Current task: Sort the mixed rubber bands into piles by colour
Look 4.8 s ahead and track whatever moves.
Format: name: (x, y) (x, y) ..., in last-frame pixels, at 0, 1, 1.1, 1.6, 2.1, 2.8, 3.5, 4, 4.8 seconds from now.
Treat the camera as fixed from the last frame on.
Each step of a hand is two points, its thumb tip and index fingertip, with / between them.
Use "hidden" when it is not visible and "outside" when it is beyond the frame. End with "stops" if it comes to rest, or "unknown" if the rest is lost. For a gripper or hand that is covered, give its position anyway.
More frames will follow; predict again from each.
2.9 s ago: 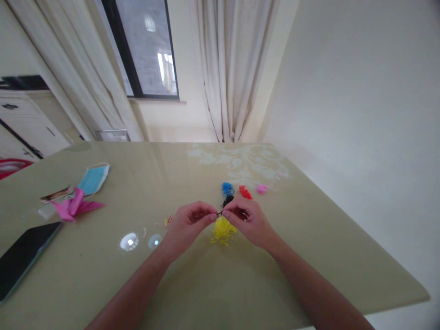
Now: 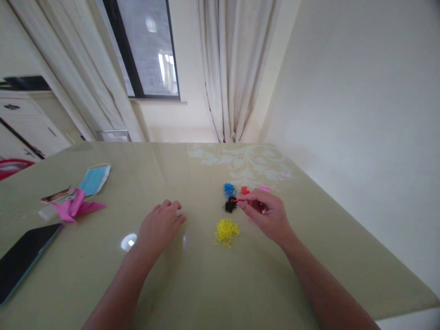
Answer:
black rubber band: hidden hidden hidden (214, 215) (220, 215) (232, 200) hidden hidden hidden
pink rubber band: hidden hidden hidden hidden hidden hidden (208, 208) (220, 213) (249, 203)
left hand: (180, 214)/(180, 211) (180, 209)/(181, 214) (180, 207)/(182, 211) (215, 211)/(214, 208) (216, 213)/(213, 211) (178, 216)/(179, 218) (209, 207)/(210, 206) (218, 216)/(222, 214) (177, 212)/(177, 212)
right hand: (240, 202)/(237, 202) (251, 188)/(248, 190) (253, 187)/(249, 189) (221, 215)/(220, 209) (224, 217)/(223, 217) (233, 198)/(235, 203) (222, 211)/(224, 210) (219, 216)/(219, 217) (248, 200)/(250, 208)

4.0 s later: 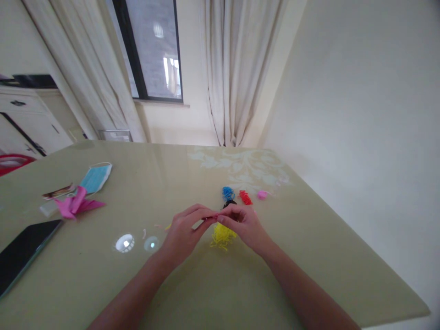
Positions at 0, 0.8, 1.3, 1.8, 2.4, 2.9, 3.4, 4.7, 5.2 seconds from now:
pink rubber band: (218, 215) (246, 207) hidden hidden hidden hidden hidden hidden hidden
yellow rubber band: (168, 226) (168, 226) (184, 218) (201, 209) (221, 216) (222, 217) hidden hidden hidden
left hand: (216, 218)/(220, 217) (176, 213)/(175, 213) (166, 226)/(168, 229) (199, 209)/(198, 210) (210, 219)/(210, 211) (166, 225)/(168, 225) (191, 212)/(190, 216) (174, 222)/(176, 225) (213, 217)/(212, 219)
right hand: (217, 218)/(217, 220) (245, 204)/(247, 212) (254, 211)/(257, 218) (248, 205)/(258, 213) (223, 217)/(224, 220) (226, 218)/(225, 220) (222, 223)/(221, 221) (249, 206)/(251, 210) (251, 212)/(254, 212)

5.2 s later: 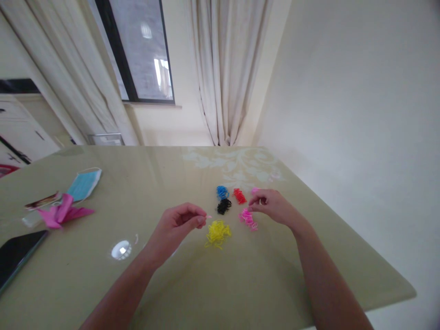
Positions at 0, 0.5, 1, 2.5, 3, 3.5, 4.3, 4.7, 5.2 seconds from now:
pale pink rubber band: (209, 217) (218, 216) (238, 201) (249, 211) hidden hidden hidden hidden hidden
small clear plastic bottle: hidden hidden hidden hidden hidden (274, 176) (179, 195) (182, 194) (189, 199)
left hand: (206, 217)/(205, 218) (214, 225)/(213, 225) (211, 223)/(210, 226) (212, 225)/(212, 228) (204, 209)/(206, 213) (204, 210)/(202, 199) (187, 202)/(180, 200) (189, 203)/(183, 197) (192, 205)/(188, 195)
right hand: (245, 209)/(248, 209) (223, 214)/(222, 215) (242, 204)/(244, 200) (252, 212)/(250, 213) (270, 176)/(281, 176) (262, 178)/(269, 176) (219, 210)/(219, 207) (214, 237)/(213, 218) (215, 223)/(215, 223)

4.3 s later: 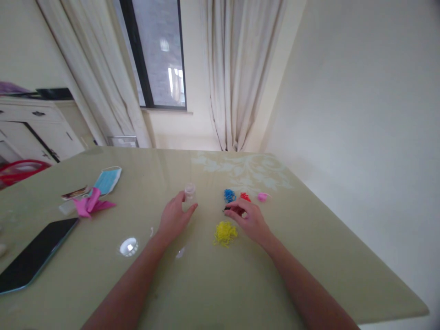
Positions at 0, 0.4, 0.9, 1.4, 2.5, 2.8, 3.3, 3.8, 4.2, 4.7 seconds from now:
small clear plastic bottle: (189, 195) (191, 195) (198, 200) (202, 202) (213, 211) stops
bunch of yellow rubber bands: hidden hidden (221, 223) (224, 215) (228, 211) (228, 212) (228, 212) (228, 213) (226, 212) (224, 213)
left hand: (196, 202)/(189, 200) (197, 204)/(192, 197) (200, 206)/(197, 196) (202, 207)/(201, 196) (209, 215)/(211, 204) stops
right hand: (226, 212)/(226, 209) (220, 237)/(220, 219) (221, 223)/(221, 224) (225, 215)/(224, 219) (228, 209)/(226, 211) (227, 211)/(226, 212) (226, 212)/(231, 212) (227, 211)/(233, 213) (229, 210)/(227, 213) (229, 211)/(225, 214)

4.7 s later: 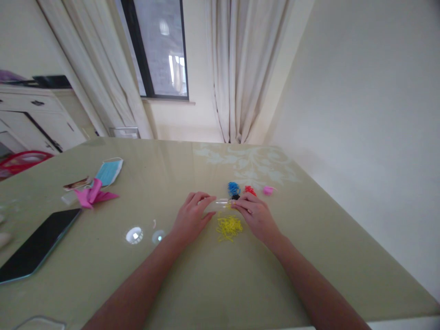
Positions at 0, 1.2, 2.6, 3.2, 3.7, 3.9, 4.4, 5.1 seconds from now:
small clear plastic bottle: (219, 205) (221, 204) (222, 203) (213, 194) (214, 198) (215, 198) (217, 202) (220, 204)
bunch of yellow rubber bands: (229, 206) (229, 206) (228, 204) (211, 198) (209, 202) (208, 202) (207, 205) (211, 207)
bunch of yellow rubber bands: hidden hidden hidden hidden (227, 224) (230, 218) (237, 200) (233, 205)
right hand: (234, 204)/(230, 208) (237, 201)/(232, 204) (237, 200)/(237, 195) (232, 213)/(231, 206) (231, 224)/(229, 223) (232, 217)/(230, 216) (243, 200)/(241, 197) (237, 203)/(236, 205)

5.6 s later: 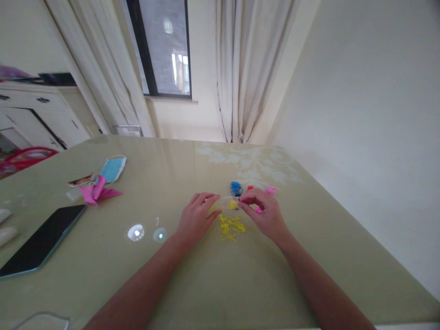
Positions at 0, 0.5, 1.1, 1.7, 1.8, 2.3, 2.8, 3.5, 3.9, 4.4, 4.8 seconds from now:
small clear plastic bottle: (224, 204) (219, 194) (213, 190) (210, 192) (210, 192) (210, 195) (213, 197) (213, 199) (214, 198) (211, 191) (211, 191)
bunch of yellow rubber bands: hidden hidden hidden (222, 220) (222, 222) (227, 202) (226, 190) (226, 192) (226, 191) hidden hidden
left hand: (218, 209)/(221, 197) (220, 204)/(217, 194) (214, 200)/(211, 189) (212, 200)/(208, 189) (212, 200)/(208, 189) (208, 200)/(207, 189) (211, 202)/(210, 190) (212, 204)/(211, 191) (213, 203)/(212, 191) (213, 199)/(209, 190) (213, 200)/(208, 190)
right hand: (240, 202)/(241, 202) (243, 197)/(239, 195) (226, 200)/(226, 202) (227, 223)/(221, 219) (228, 221)/(223, 222) (232, 203)/(227, 205) (228, 190)/(224, 191) (229, 191)/(226, 192) (230, 190)/(229, 191) (232, 196)/(232, 193) (240, 231)/(235, 219)

